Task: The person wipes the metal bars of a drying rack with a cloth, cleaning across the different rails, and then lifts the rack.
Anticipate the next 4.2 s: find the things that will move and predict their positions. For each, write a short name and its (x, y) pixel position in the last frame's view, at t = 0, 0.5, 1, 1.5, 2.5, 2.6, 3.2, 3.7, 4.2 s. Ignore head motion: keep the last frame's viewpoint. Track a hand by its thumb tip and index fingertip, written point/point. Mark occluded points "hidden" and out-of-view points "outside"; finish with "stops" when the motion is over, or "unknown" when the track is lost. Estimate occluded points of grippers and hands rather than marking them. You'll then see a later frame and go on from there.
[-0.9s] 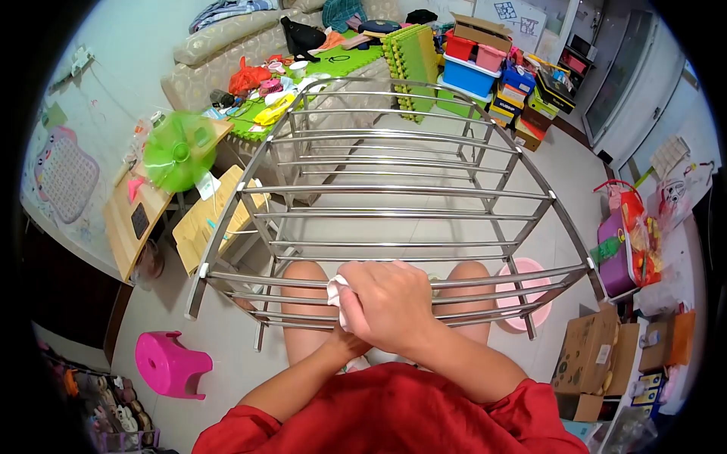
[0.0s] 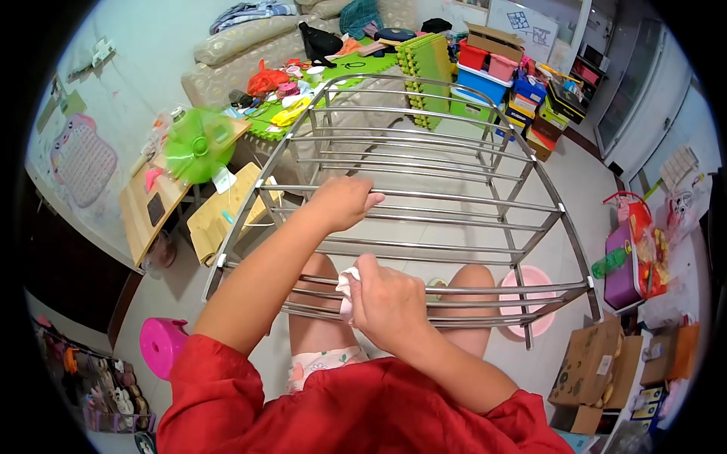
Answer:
stainless steel rack: (403, 208) (415, 200) (434, 205) (432, 204) (450, 201) (454, 197) (470, 160) (445, 130) (508, 128)
small pinkish-white cloth: (345, 293) (476, 211) (494, 236) (559, 230) (545, 237) (555, 232) (560, 250) (537, 287) (537, 313)
left hand: (379, 201)/(363, 197) (378, 201)/(363, 197) (383, 203)/(370, 195) (392, 206)/(377, 194) (458, 206)/(432, 194) (460, 198)/(437, 189) (449, 206)/(436, 208) (453, 253)/(454, 244) (588, 55)/(566, 39)
right hand: (353, 281)/(362, 277) (470, 178)/(462, 185) (490, 185)/(487, 176) (558, 189)/(567, 188) (554, 207)/(555, 210) (561, 200)/(564, 203) (587, 222)/(585, 232) (562, 265)/(562, 270) (561, 288)/(566, 289)

